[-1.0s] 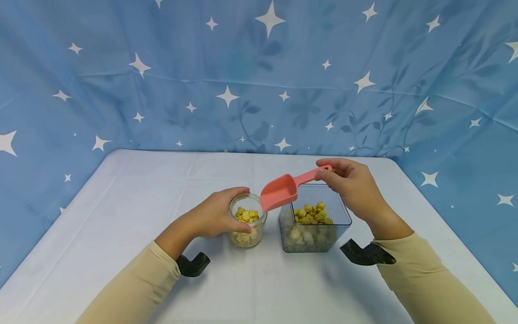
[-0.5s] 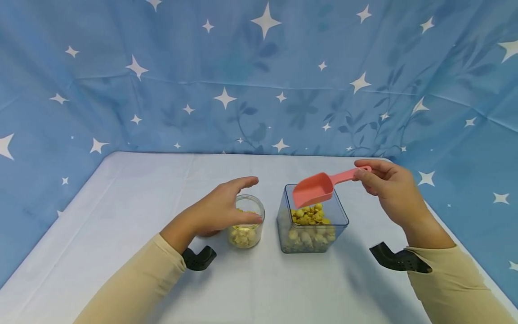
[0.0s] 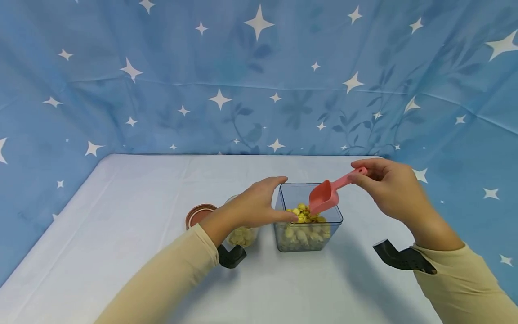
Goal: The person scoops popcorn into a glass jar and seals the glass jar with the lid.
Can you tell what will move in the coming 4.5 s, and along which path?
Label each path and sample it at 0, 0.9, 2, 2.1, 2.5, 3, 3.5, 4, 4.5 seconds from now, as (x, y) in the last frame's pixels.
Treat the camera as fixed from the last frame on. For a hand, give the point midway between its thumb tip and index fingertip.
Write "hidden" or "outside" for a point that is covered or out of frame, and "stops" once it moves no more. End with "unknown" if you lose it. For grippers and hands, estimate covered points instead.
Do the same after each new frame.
pink plastic scoop: (330, 192) (321, 200) (314, 201) (312, 202) (313, 206) (313, 205) (310, 207) (311, 199) (315, 196)
scoopful of yellow popcorn: hidden hidden hidden hidden (302, 213) (301, 213) (296, 212) (296, 202) (301, 198)
right hand: (355, 172) (326, 184) (336, 186) (332, 188) (334, 195) (335, 195) (327, 198) (335, 189) (342, 189)

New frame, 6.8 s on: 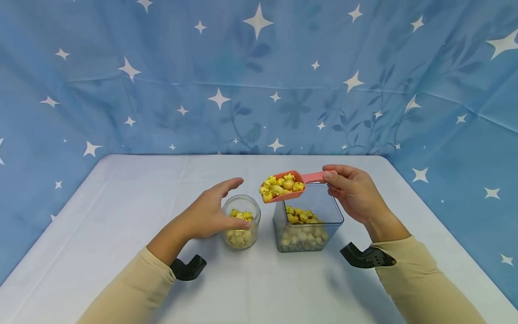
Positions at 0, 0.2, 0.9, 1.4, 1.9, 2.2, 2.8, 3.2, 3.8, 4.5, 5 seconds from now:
pink plastic scoop: (296, 182) (289, 184) (273, 191) (272, 193) (278, 192) (295, 190) (317, 194) (312, 205) (310, 207) stops
scoopful of yellow popcorn: (281, 186) (274, 190) (256, 203) (238, 214) hidden hidden hidden hidden hidden hidden hidden
right hand: (326, 172) (319, 173) (301, 175) (301, 174) (308, 175) (328, 175) (351, 183) (342, 193) (341, 194) (305, 192) (255, 204)

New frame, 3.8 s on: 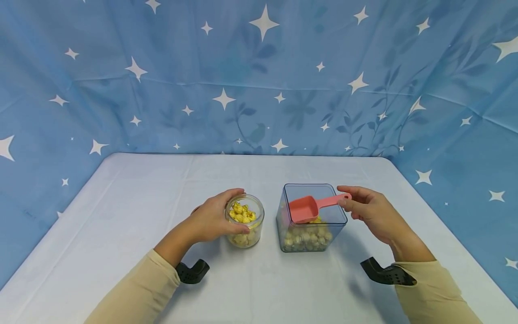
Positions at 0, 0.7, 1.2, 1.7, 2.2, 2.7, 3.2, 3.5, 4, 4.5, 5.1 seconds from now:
round reddish-brown jar lid: (195, 210) (195, 210) (195, 210) (207, 219) (208, 208) (235, 202) (249, 206) (247, 208) (244, 208) stops
left hand: (251, 210) (217, 202) (207, 216) (209, 220) (209, 206) (240, 197) (256, 203) (256, 205) (235, 203) (247, 217) (246, 219)
right hand: (344, 194) (309, 193) (260, 203) (251, 210) (252, 213) (250, 214) (251, 213) (250, 213) (251, 214) (250, 203) (248, 205)

